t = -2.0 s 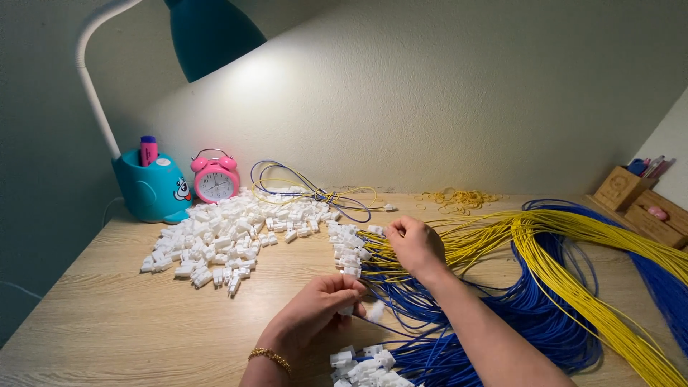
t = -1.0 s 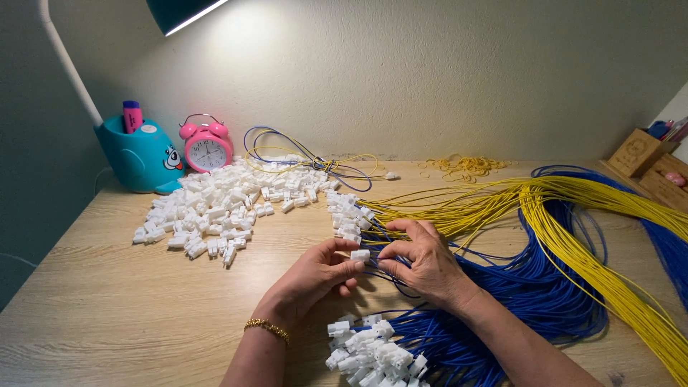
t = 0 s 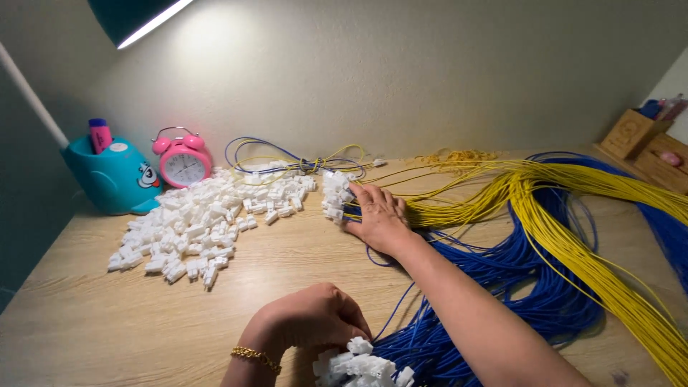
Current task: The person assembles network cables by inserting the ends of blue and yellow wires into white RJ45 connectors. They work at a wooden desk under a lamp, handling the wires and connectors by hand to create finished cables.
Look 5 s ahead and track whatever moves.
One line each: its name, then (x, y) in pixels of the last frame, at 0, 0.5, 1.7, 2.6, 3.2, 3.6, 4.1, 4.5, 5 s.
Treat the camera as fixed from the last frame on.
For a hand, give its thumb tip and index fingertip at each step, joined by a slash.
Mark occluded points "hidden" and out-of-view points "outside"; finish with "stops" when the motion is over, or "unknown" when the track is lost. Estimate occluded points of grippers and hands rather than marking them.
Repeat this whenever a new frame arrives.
thick bundle of yellow wires: (586, 267) (586, 267) (586, 267) (618, 304) (623, 305) (639, 308) (683, 308) outside outside
thin bunch of yellow wires: hidden hidden hidden hidden hidden (636, 348) (617, 347) (611, 364) (537, 306)
left hand: (353, 336)/(367, 342) (381, 331)/(379, 326) outside/(560, 377) (624, 300)/(643, 325) (630, 305)/(640, 319) (623, 310)/(650, 320) (623, 328)/(629, 335) (650, 376)/(637, 368) (548, 326)/(541, 340)
right hand: (337, 224)/(350, 184) (377, 283)/(371, 227) (648, 300)/(641, 285) (614, 298)/(644, 322) (619, 310)/(596, 309) (630, 313)/(631, 317) (666, 311)/(638, 302) (681, 316)/(650, 306) (681, 315)/(652, 300)

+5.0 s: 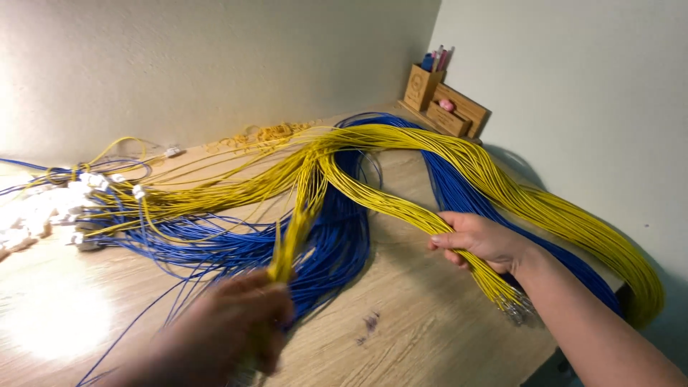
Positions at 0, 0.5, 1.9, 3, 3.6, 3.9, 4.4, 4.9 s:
thick bundle of yellow wires: (439, 226) (290, 192) stops
thin bunch of yellow wires: (279, 274) (179, 278) (126, 180) (124, 244) (125, 223) (133, 233) stops
white connector on blue wire: hidden hidden hidden (86, 313) (56, 262) (80, 272) (90, 267) (93, 266)
left hand: (290, 291)/(283, 306) (172, 292)/(193, 297) (22, 301)/(43, 292) (70, 325)/(83, 333) (44, 262)/(73, 246) (73, 272)/(95, 251) (80, 269)/(97, 255) (85, 269)/(100, 257)
right hand: (433, 240)/(420, 232) (314, 266)/(298, 223) (116, 201)/(118, 205) (111, 262)/(133, 262) (110, 244)/(112, 248) (120, 249)/(136, 251) (126, 253)/(146, 255) (125, 248)/(145, 253)

